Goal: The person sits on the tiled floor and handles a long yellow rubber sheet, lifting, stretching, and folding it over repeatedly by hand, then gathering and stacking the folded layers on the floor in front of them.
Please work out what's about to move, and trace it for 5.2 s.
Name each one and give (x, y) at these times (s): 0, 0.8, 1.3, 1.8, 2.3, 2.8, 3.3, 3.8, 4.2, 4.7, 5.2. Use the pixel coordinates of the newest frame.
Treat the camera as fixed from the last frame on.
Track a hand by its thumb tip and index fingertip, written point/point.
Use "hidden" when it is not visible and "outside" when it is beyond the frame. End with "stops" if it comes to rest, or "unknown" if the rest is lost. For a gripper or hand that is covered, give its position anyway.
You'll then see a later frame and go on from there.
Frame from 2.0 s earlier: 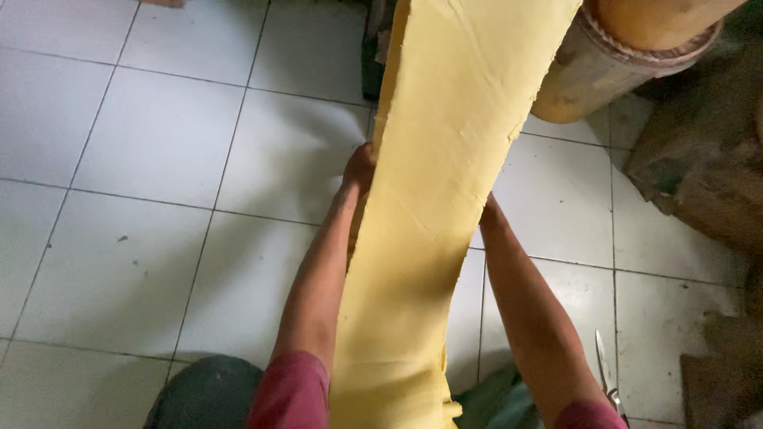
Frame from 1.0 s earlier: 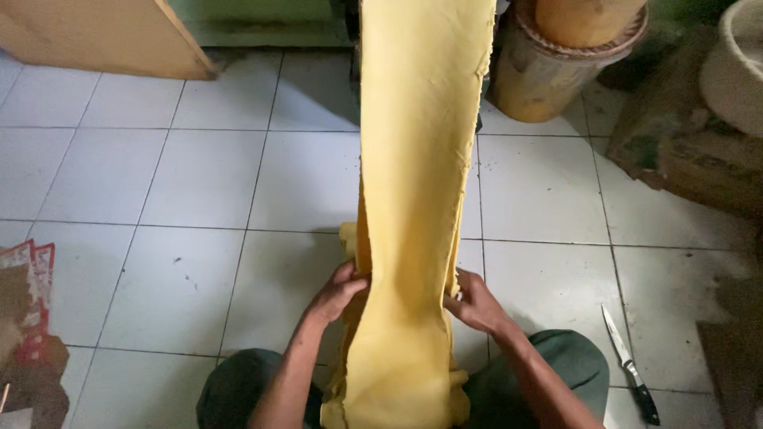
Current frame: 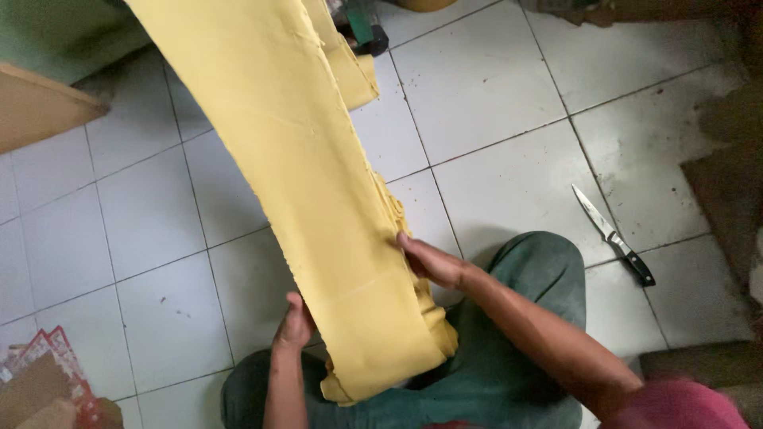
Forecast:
long yellow rubber sheet: (322, 191) (322, 193) (327, 188) (328, 199) (360, 253) (356, 212) (333, 244) (341, 218) (335, 203) (348, 229) (330, 210)
left hand: (293, 294)/(327, 275) (340, 321)/(349, 305) (354, 310)/(357, 288) (342, 331)/(349, 311) (385, 382)/(324, 353) (390, 335)/(336, 296) (362, 354)/(312, 289) (325, 288)/(315, 252) (297, 263)/(321, 246) (329, 288)/(353, 271) (296, 240)/(286, 223)
right hand: (391, 243)/(380, 258) (384, 303)/(375, 290) (381, 301)/(375, 285) (386, 322)/(377, 302) (421, 347)/(422, 290) (415, 334)/(407, 277) (414, 345)/(382, 269) (388, 234)/(392, 207) (405, 307)/(411, 289) (473, 350)/(454, 318) (452, 214)/(458, 218)

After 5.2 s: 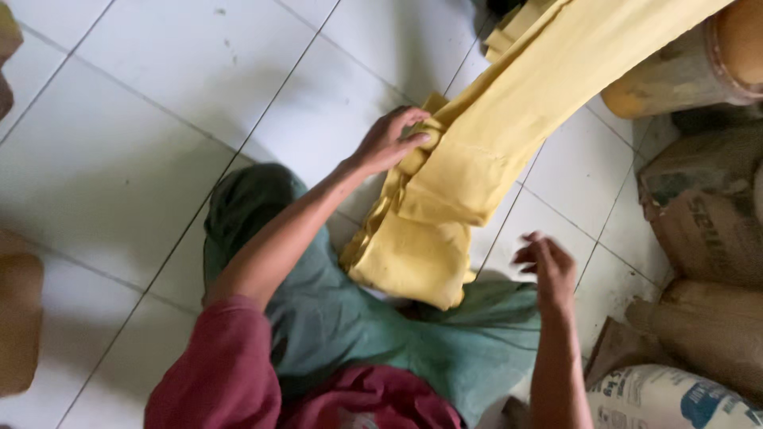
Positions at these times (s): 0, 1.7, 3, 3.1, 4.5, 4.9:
long yellow rubber sheet: (483, 149) (446, 152) (480, 155) (480, 160) (516, 123) (507, 136)
left hand: (431, 135)/(427, 114) (421, 143)/(424, 138) (402, 163)/(399, 168) (393, 165)/(400, 166) (422, 215)/(421, 204) (422, 212)/(415, 205)
right hand: (538, 237)/(524, 241) (581, 46)/(583, 37) (513, 211)/(484, 191) (511, 219)/(487, 196) (466, 243)/(461, 235) (472, 246)/(469, 232)

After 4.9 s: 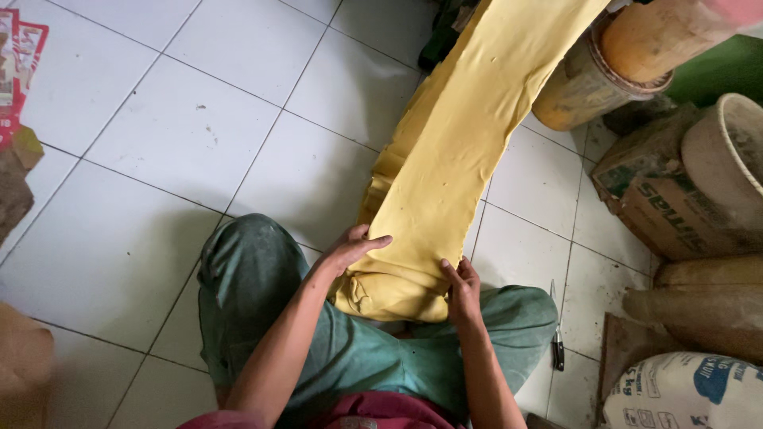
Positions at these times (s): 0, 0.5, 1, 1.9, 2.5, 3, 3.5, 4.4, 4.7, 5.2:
long yellow rubber sheet: (451, 161) (449, 163) (443, 166) (434, 180) (428, 157) (428, 161) (418, 170) (414, 181) (428, 169) (411, 167)
left hand: (392, 239)/(388, 237) (394, 242)/(383, 226) (389, 242)/(385, 234) (353, 215)/(349, 205) (417, 89)/(410, 85) (435, 67)/(427, 68) (407, 120)/(402, 122) (367, 191)/(367, 172) (391, 174)/(393, 157) (392, 180)/(392, 179)
right hand: (445, 262)/(442, 251) (443, 260)/(440, 259) (441, 257)/(444, 248) (464, 229)/(451, 232) (528, 97)/(532, 97) (488, 104)/(481, 92) (473, 137)/(462, 138) (449, 196)/(445, 187) (449, 190)/(443, 178) (393, 246)/(375, 237)

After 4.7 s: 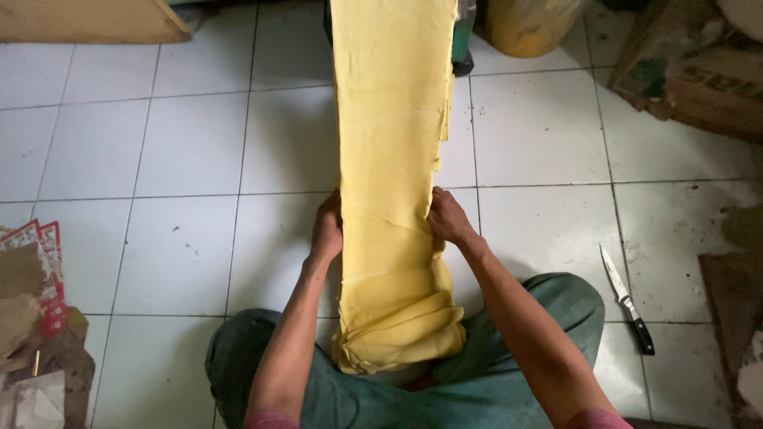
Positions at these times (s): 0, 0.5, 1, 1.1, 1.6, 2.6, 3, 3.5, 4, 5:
long yellow rubber sheet: (387, 185) (377, 187) (376, 198) (376, 192) (373, 178) (367, 182) (374, 187) (374, 186) (387, 218) (390, 198)
left hand: (355, 207)/(351, 188) (367, 207)/(368, 203) (366, 211)/(365, 208) (366, 209)/(364, 206) (358, 231)/(359, 221) (350, 88)/(352, 82) (355, 166)/(360, 162) (352, 193)/(358, 191) (342, 271)/(348, 261) (341, 241)/(333, 228)
right hand: (416, 199)/(406, 187) (381, 283)/(368, 275) (421, 203)/(427, 187) (421, 199)/(425, 191) (409, 228)/(411, 216) (421, 81)/(424, 88) (433, 164)/(450, 145) (406, 196)/(408, 188) (437, 245)/(447, 223) (416, 302)/(417, 287)

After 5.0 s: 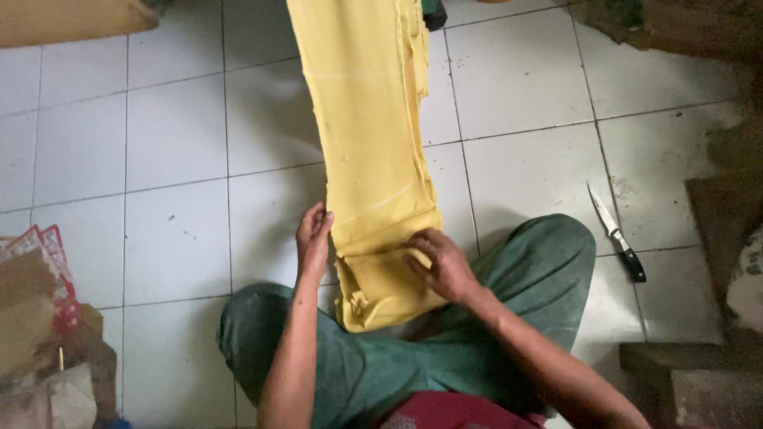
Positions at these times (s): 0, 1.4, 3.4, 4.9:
long yellow rubber sheet: (373, 161) (367, 162) (366, 166) (347, 159)
left hand: (331, 211)/(323, 199) (305, 88)/(311, 86) (365, 246)/(371, 244) (374, 303)/(375, 297)
right hand: (409, 259)/(408, 245) (404, 85)/(410, 75) (433, 93)/(441, 63) (455, 73)/(445, 63)

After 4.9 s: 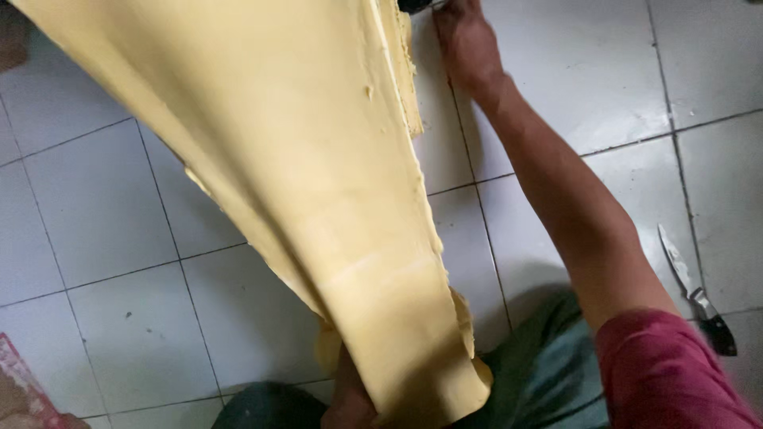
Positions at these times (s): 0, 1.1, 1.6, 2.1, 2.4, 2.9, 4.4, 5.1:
long yellow rubber sheet: (322, 185) (317, 206) (307, 196) (320, 194) (311, 189) (311, 182) (328, 181) (323, 163)
left hand: (383, 367)/(384, 357) (230, 159)/(229, 151) (199, 53)/(200, 44) (233, 69)/(231, 54) (272, 101)/(266, 83) (249, 177)/(239, 153) (279, 228)/(261, 200) (286, 184)/(300, 181)
right hand: (449, 51)/(433, 37) (471, 181)/(453, 166) (464, 176)/(457, 164) (538, 67)/(553, 28) (373, 49)/(391, 41) (379, 175)/(375, 134) (397, 243)/(408, 212) (386, 305)/(360, 298)

